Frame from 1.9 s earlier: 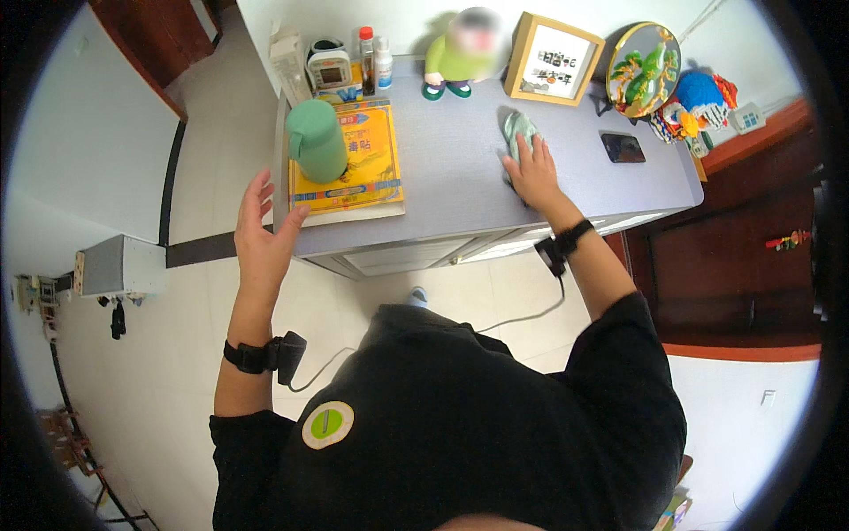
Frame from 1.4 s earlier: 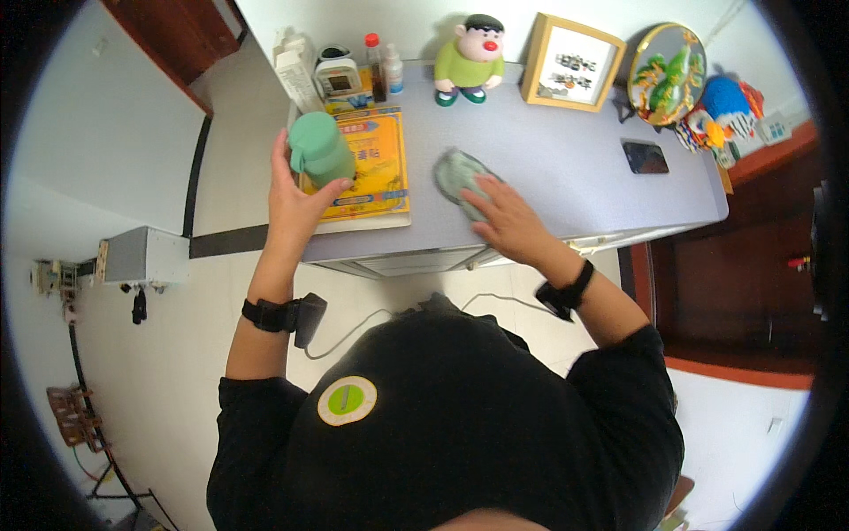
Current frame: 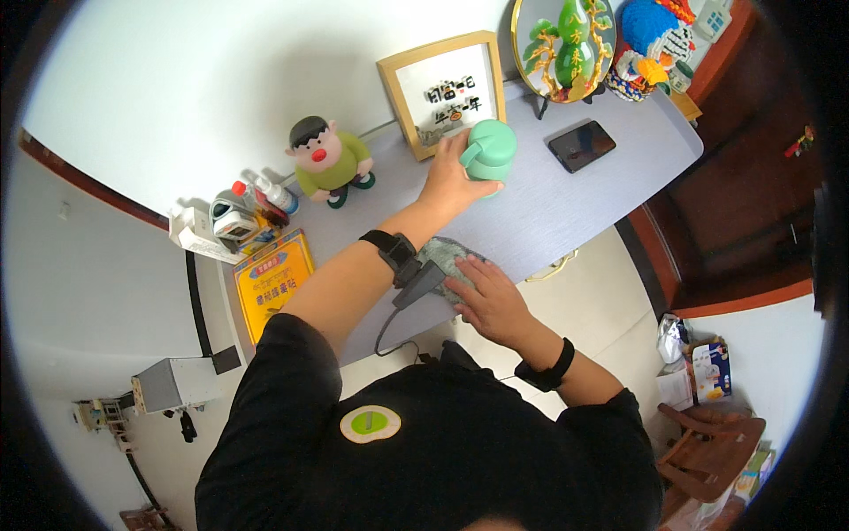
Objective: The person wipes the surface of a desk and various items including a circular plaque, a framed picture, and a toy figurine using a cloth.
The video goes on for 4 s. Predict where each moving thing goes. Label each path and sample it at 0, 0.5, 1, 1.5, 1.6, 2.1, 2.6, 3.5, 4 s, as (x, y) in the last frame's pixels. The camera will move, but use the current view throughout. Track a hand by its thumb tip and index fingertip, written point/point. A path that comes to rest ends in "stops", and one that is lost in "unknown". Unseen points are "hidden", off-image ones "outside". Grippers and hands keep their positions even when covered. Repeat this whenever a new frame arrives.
green cleaning cloth: (451, 263) (445, 267) (420, 205) (424, 197) (424, 184) (395, 172) (399, 143) (361, 159) (401, 144)
cartoon boy figurine in green shirt: (330, 161) (330, 161) (341, 145) (348, 179) (332, 207) (267, 279) (276, 274) (279, 282) (278, 283)
left hand: (497, 188)/(475, 130) (447, 225)/(429, 196) (358, 163)/(314, 128) (358, 189)/(339, 167) (345, 220)/(329, 190) (288, 289)/(269, 256) (296, 286)/(277, 257) (305, 301)/(282, 265) (304, 299)/(285, 271)
right hand: (459, 308)/(450, 281) (459, 312)/(449, 279) (412, 233)/(417, 193) (406, 224)/(418, 184) (404, 215)/(419, 178) (374, 184)/(387, 156) (402, 140)/(402, 114) (370, 165)/(353, 151) (393, 165)/(399, 147)

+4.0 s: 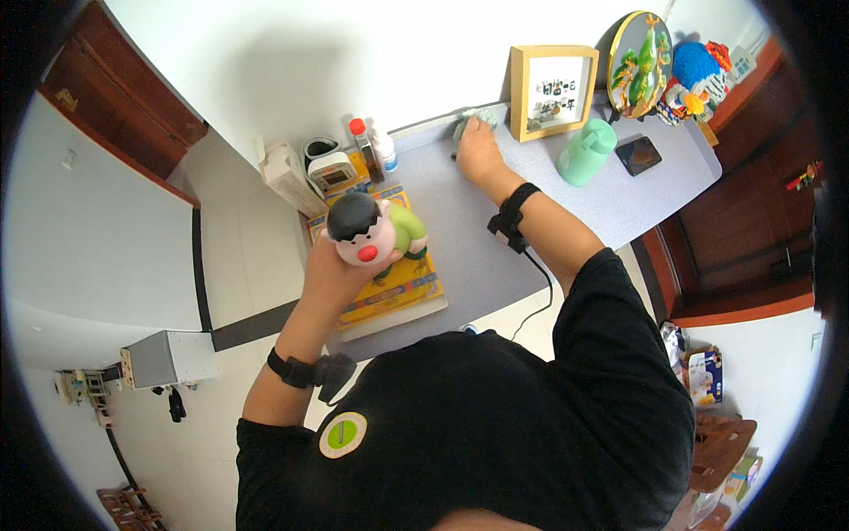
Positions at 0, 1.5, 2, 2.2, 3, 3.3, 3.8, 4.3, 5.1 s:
green cleaning cloth: (475, 126) (513, 233) (517, 238) (523, 224) (504, 198) (501, 195) (499, 196) (498, 196) (445, 189)
cartoon boy figurine in green shirt: (378, 234) (462, 118) (467, 116) (471, 113) (499, 112) stops
red-capped bottle of dark liquid: (366, 150) (366, 150) (366, 150) (366, 150) (366, 150) (377, 161) (408, 149) (432, 139) (440, 128)
small white spray bottle: (385, 147) (385, 147) (385, 147) (385, 147) (385, 147) (391, 150) (426, 140) (448, 127) (459, 129)
left hand: (397, 256)/(374, 226) (466, 138)/(439, 102) (471, 135)/(442, 87) (461, 138)/(432, 87) (389, 136)/(381, 115) (379, 132)/(370, 123) (411, 125)/(405, 115) (438, 113)/(433, 103) (363, 221)/(356, 213)
right hand: (465, 144)/(472, 128) (513, 271)/(517, 247) (512, 273)/(520, 242) (514, 257)/(525, 221) (494, 234)/(503, 198) (490, 232)/(499, 197) unknown

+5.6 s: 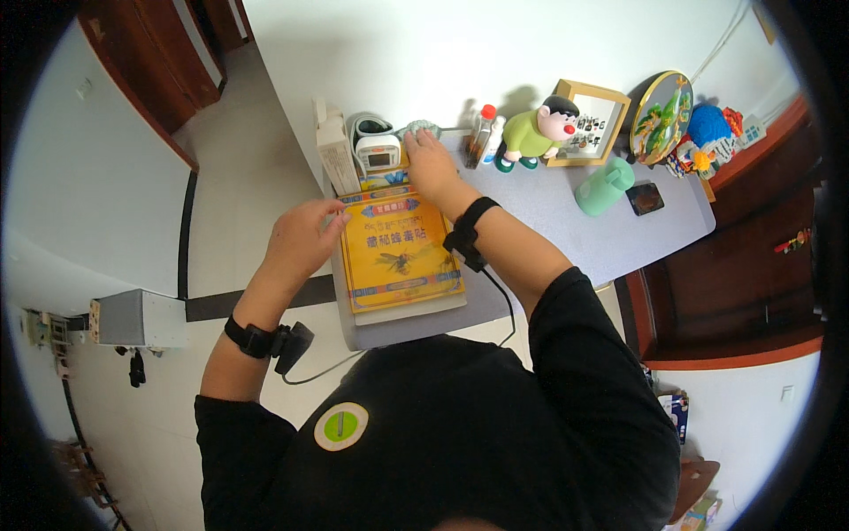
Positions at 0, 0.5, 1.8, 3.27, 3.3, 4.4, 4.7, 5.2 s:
green cleaning cloth: (421, 135) (422, 137) (456, 237) (326, 197) (324, 199) (341, 172) (351, 233) (340, 221)
tall white carton: (336, 153) (340, 153) (410, 140) (311, 134) stops
wrist blood pressure monitor: (377, 149) (377, 149) (446, 141) (453, 143) (455, 143) (343, 131) stops
small yellow and blue box: (386, 178) (386, 178) (454, 172) (454, 174) (456, 174) (355, 156) stops
left hand: (343, 218)/(338, 208) (352, 189)/(322, 144) (404, 180)/(373, 140) (314, 204)/(315, 190) (310, 205)/(311, 190) (344, 181)/(344, 164) (356, 266)/(355, 239) (340, 237)/(342, 215)
right hand: (416, 155)/(413, 134) (425, 153)/(414, 136) (452, 218)/(463, 202) (474, 175)/(479, 161) (475, 175)/(480, 162) (437, 230)/(438, 197) (454, 287)/(448, 241) (431, 271)/(426, 228)

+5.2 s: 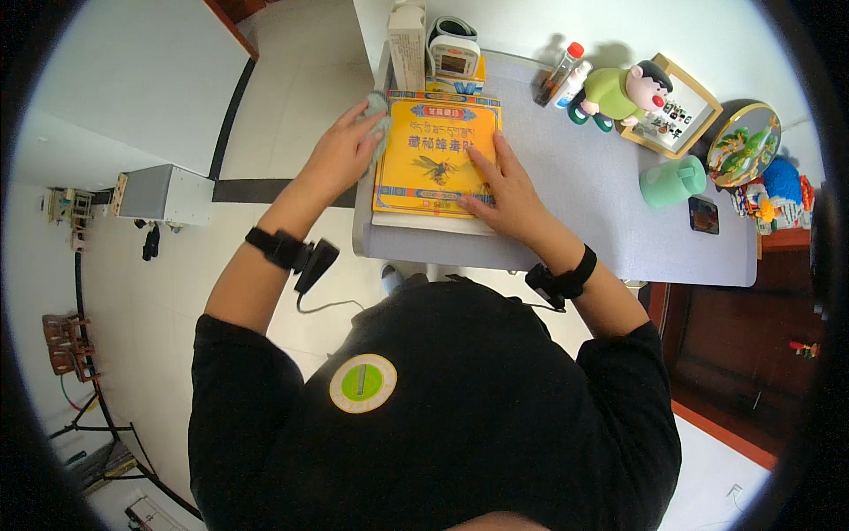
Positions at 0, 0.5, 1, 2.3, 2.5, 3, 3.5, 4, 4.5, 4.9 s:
green cleaning cloth: (377, 117) (321, 163) (374, 129) (410, 120) (401, 109) stops
mint green lidded flask: (673, 182) (673, 182) (673, 182) (508, 44) (479, 46) (477, 41) (450, 19) stops
stack of flat yellow packets: (438, 159) (432, 144) (542, 192) (534, 145) (534, 145) (534, 145) (534, 145) (554, 152) (707, 228) (714, 224)
left hand: (373, 137)/(381, 113) (326, 201)/(330, 165) (403, 168)/(392, 128) (408, 182)/(435, 138) (379, 170)/(397, 131) (335, 165)/(349, 138) (351, 130)/(368, 112) (349, 128)/(367, 111) (367, 130)/(372, 107) (346, 164)/(347, 136)
right hand: (467, 200)/(475, 151) (466, 191)/(470, 139) (567, 246)/(577, 197) (495, 89)/(534, 50) (467, 80)/(513, 50) (469, 71)/(520, 55) (587, 221)/(611, 229) (587, 215)/(576, 215) (698, 272)/(692, 266) (720, 256)/(713, 251)

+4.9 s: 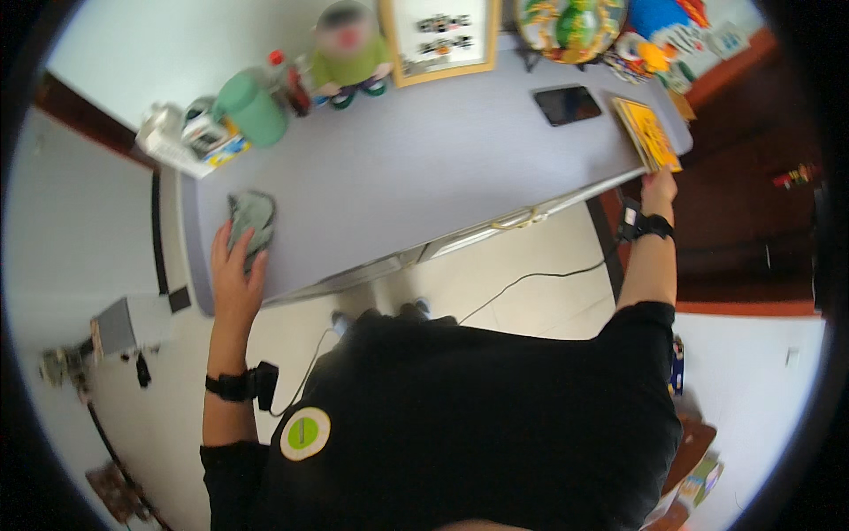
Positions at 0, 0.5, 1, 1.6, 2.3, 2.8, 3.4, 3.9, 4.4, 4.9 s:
green cleaning cloth: (251, 223) (251, 223) (246, 242) (199, 337) (264, 258) (270, 199) (471, 158) (382, 214) (347, 232) (528, 159)
left hand: (259, 256)/(249, 231) (225, 246)/(218, 228) (205, 289)/(198, 269) (236, 276)/(242, 260) (219, 215)/(204, 188) (241, 222)/(224, 193) (228, 224)/(209, 194) (227, 216)/(208, 192) (224, 219)/(204, 190) (207, 232)/(191, 212)
right hand: (667, 161)/(659, 158) (422, 186)/(423, 179) (299, 180)/(301, 178) (280, 212)/(291, 210) (300, 257)/(295, 218) (253, 211)/(252, 170) (457, 148)/(483, 119) (356, 215)/(391, 173) (350, 235)/(354, 200) (498, 143)/(530, 124)

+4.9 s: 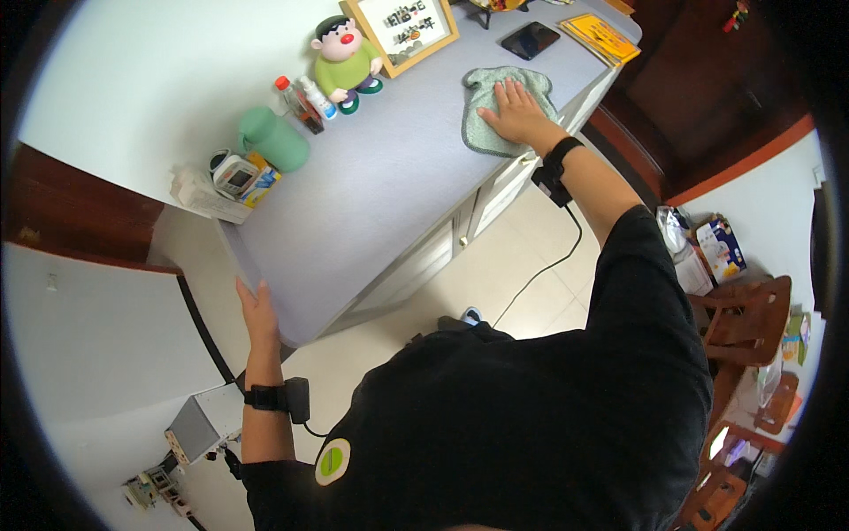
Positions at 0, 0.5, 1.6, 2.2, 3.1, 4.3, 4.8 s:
green cleaning cloth: (507, 109) (439, 107) (518, 121) (389, 214) (428, 195) (391, 262) (430, 213)
left hand: (261, 283)/(241, 272) (271, 282)/(247, 273) (252, 272)/(230, 258) (337, 217)/(340, 183) (305, 248)/(304, 220) (302, 245)/(302, 220) (305, 253)/(302, 227)
right hand: (479, 110)/(498, 84) (394, 119)/(408, 87) (510, 112)/(547, 118) (359, 232)/(406, 219) (449, 182)/(437, 163) (390, 236)/(391, 231) (428, 205)/(426, 199)

